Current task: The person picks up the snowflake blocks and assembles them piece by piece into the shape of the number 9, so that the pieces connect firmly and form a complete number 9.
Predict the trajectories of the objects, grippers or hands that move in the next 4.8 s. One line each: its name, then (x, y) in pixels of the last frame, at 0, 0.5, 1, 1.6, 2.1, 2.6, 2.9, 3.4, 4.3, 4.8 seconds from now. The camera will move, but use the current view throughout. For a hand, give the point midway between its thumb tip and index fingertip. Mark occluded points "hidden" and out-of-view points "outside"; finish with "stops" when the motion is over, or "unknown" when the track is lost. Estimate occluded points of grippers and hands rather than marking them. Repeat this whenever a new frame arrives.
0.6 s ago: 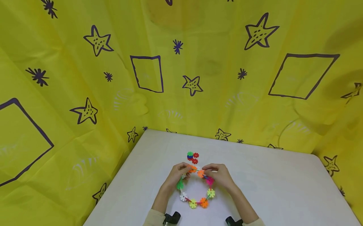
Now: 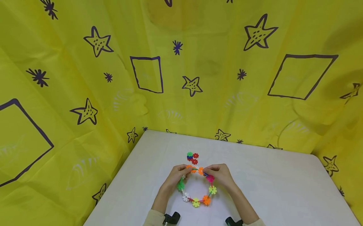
right hand: (206, 172) (207, 170) (208, 169) (208, 169) (207, 172) (204, 168) (202, 168) (203, 167) (200, 161) (199, 161)

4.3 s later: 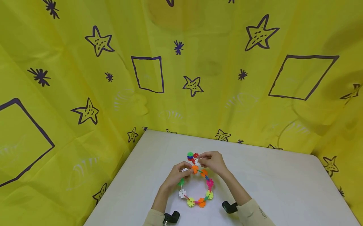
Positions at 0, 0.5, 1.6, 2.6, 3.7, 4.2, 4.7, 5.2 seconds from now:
right hand: (201, 161) (199, 161) (196, 161) (198, 168) (199, 158) (196, 158) stops

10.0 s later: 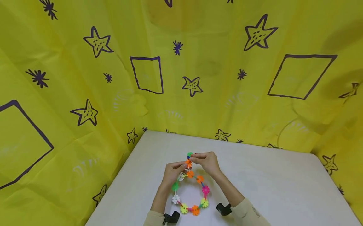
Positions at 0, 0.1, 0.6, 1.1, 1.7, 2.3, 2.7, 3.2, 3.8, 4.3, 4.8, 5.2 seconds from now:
right hand: (193, 158) (193, 158) (192, 159) (192, 159) (194, 156) (199, 155) (198, 159) (201, 161) (200, 154) stops

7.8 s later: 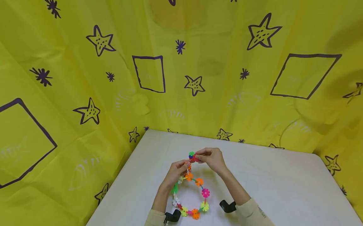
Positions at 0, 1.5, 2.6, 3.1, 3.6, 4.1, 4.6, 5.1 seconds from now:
green snowflake block: (191, 153) (191, 153) (191, 153) (192, 155) (196, 154) (197, 157) stops

